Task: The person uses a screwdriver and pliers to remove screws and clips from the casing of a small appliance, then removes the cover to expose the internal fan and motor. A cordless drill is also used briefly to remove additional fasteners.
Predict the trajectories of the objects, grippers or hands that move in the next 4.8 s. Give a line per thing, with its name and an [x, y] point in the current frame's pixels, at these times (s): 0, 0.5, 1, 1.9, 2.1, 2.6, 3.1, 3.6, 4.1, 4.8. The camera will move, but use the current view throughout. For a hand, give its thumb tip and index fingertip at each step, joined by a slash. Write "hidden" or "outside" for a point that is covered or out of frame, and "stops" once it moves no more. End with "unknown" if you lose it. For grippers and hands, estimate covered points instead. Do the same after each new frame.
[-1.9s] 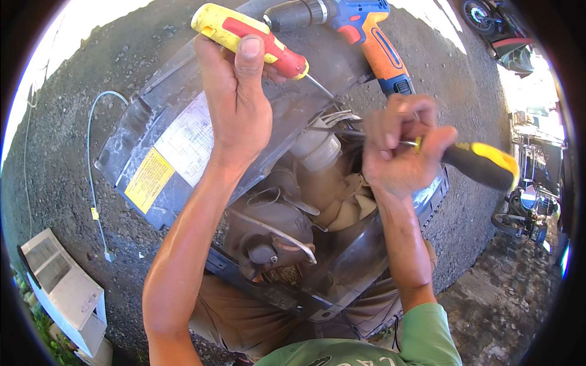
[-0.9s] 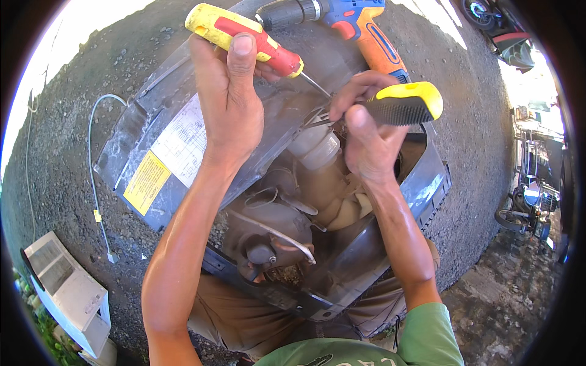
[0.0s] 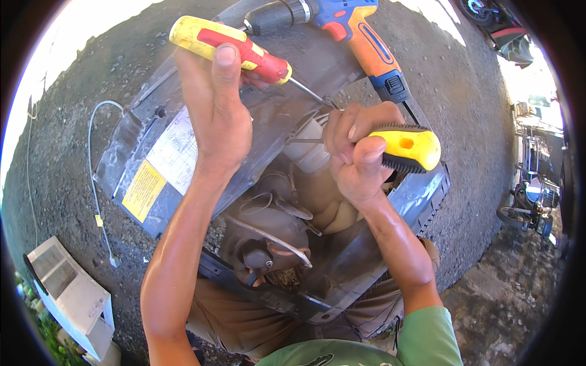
black and yellow screwdriver: [375, 146] [342, 121] [357, 124] [397, 121] [384, 115] [376, 113] [367, 106] [363, 101] [364, 109] [377, 106]
right hand: [375, 148]/[355, 126] [302, 166]/[325, 141] [473, 121]/[379, 93] [504, 89]/[469, 135] [486, 81]/[451, 130] [465, 74]/[440, 117] [445, 56]/[428, 105] [438, 42]/[420, 92] [449, 60]/[422, 103] [448, 67]/[430, 98]

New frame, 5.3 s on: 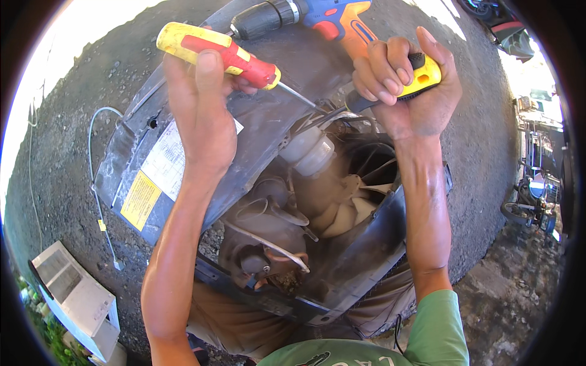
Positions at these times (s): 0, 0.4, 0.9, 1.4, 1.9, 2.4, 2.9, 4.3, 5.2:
yellow and red screwdriver: [242, 63] [241, 62] [241, 62] [241, 60] [252, 63] [263, 71] [256, 78] [261, 73] [254, 68]
black and yellow screwdriver: [359, 101] [341, 115] [340, 133] [338, 131] [347, 129] [301, 208] [221, 268] [305, 237] [369, 242]
left hand: [203, 50]/[216, 40] [204, 55]/[218, 31] [207, 53]/[219, 31] [209, 50]/[219, 28] [225, 53]/[232, 23] [260, 61]/[252, 28] [222, 64]/[224, 33] [237, 60]/[239, 30] [244, 56]/[242, 25]
right hand: [429, 33]/[418, 82] [426, 40]/[396, 96] [410, 74]/[348, 120] [422, 65]/[366, 99] [427, 65]/[363, 101] [307, 176]/[286, 203] [203, 280]/[213, 265] [306, 311]/[297, 291] [451, 332]/[393, 307]

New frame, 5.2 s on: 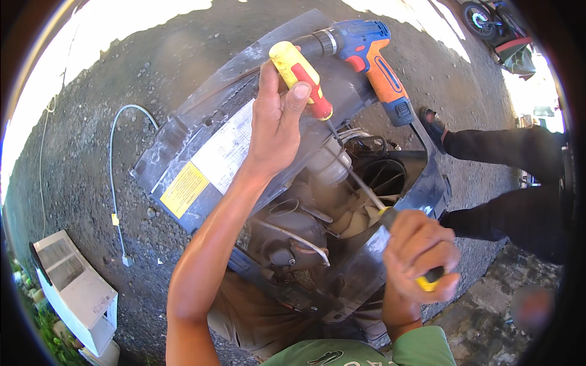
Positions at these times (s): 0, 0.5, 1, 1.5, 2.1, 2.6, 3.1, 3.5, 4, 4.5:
yellow and red screwdriver: [308, 90] [311, 89] [352, 131] [358, 139] [356, 152] [337, 148] [323, 143] [330, 146] [346, 147] [354, 146]
black and yellow screwdriver: [390, 220] [411, 207] [442, 222] [447, 219] [478, 264] hidden hidden hidden hidden hidden
red and black pliers: hidden hidden hidden hidden hidden hidden [386, 238] [390, 242] [458, 244] [387, 170]
left hand: [306, 80]/[298, 53] [311, 83]/[300, 52] [356, 151]/[354, 112] [361, 159]/[361, 120] [347, 167]/[359, 139] [328, 162]/[341, 136] [323, 153]/[326, 129] [338, 166]/[336, 152] [350, 166]/[351, 147] [355, 165]/[356, 138]
right hand: [457, 283]/[410, 273] [487, 252]/[441, 252] [501, 257]/[467, 261] [505, 251]/[475, 258] [499, 267]/[484, 265] [412, 248]/[407, 256] [379, 251]/[387, 249] [388, 250]/[400, 242] [445, 256]/[456, 249] [373, 217]/[409, 177]

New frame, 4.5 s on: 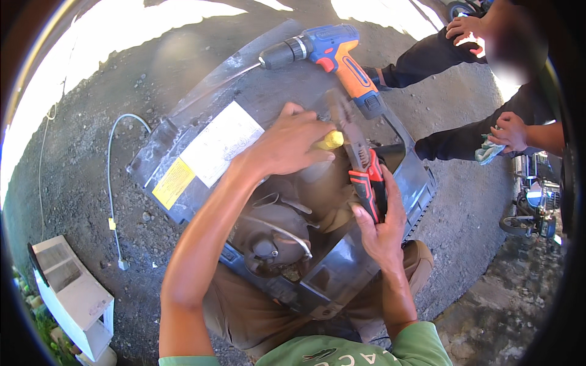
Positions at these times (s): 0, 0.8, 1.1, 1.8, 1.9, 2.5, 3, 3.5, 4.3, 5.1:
yellow and red screwdriver: [329, 141] [330, 142] [329, 143] [327, 144] [329, 143] [337, 135] [336, 133] [329, 140] [330, 125] [332, 133]
red and black pliers: [361, 160] [381, 158] [409, 166] [352, 148] [384, 145] [397, 141] [403, 138] [403, 137] stops
left hand: [330, 158]/[331, 133] [332, 159]/[333, 137] [333, 160]/[333, 139] [333, 161]/[331, 137] [334, 160]/[332, 137] [339, 157]/[340, 130] [340, 150]/[336, 131] [347, 128]/[332, 141] [339, 134]/[346, 118] [340, 146]/[344, 133]
right hand: [350, 206]/[382, 165] [367, 187]/[409, 148] [361, 190]/[395, 147] [354, 188]/[376, 149] [372, 183]/[397, 146] [387, 172]/[404, 143] [392, 171]/[402, 148] [394, 169]/[403, 145] stops

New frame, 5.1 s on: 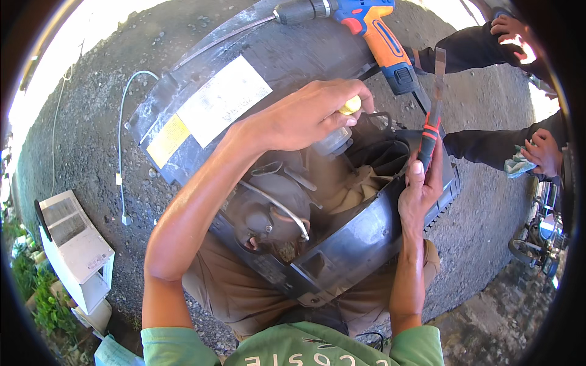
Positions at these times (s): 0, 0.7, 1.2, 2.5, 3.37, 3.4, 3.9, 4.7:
yellow and red screwdriver: [350, 106] [345, 105] [348, 102] [368, 101] [358, 112] [351, 101] [360, 87] [327, 136]
red and black pliers: [433, 121] [495, 165] [406, 133] [433, 117] [441, 119] [441, 119] [442, 107] [402, 157]
left hand: [356, 122]/[364, 108] [346, 120]/[352, 105] [349, 122]/[355, 101] [383, 119]/[369, 102] [383, 100]/[350, 108] [388, 110]/[353, 112] [391, 86]/[359, 91] [350, 145]/[339, 137]
right hand: [418, 158]/[427, 133] [438, 211]/[481, 152] [383, 173]/[420, 118] [419, 160]/[446, 125] [424, 160]/[448, 128] [423, 161]/[449, 128] [426, 159]/[453, 129] [388, 185]/[404, 163]

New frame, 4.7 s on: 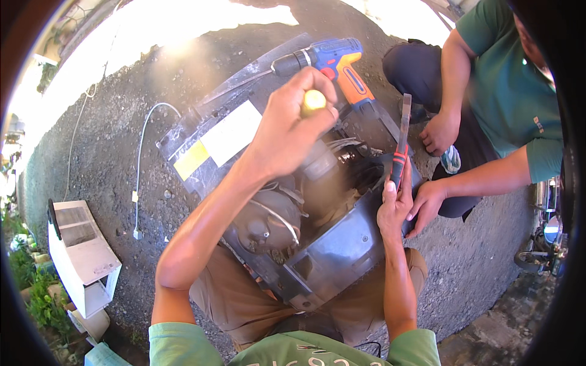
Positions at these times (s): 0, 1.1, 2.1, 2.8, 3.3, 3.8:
yellow and red screwdriver: [313, 103] [302, 116] [330, 114] [332, 115] [334, 110] [337, 108]
red and black pliers: [401, 151] [407, 140] [415, 133] [419, 129] [421, 127] [419, 121]
left hand: [337, 110]/[326, 104] [325, 135]/[307, 97] [342, 129]/[335, 107] [342, 137]/[337, 107] [346, 131]/[339, 101] [346, 131]/[341, 105]
right hand: [390, 180]/[404, 159] [394, 170]/[413, 151] [402, 166]/[419, 147] [406, 163]/[423, 145] [409, 160]/[425, 142] [407, 156]/[426, 136]

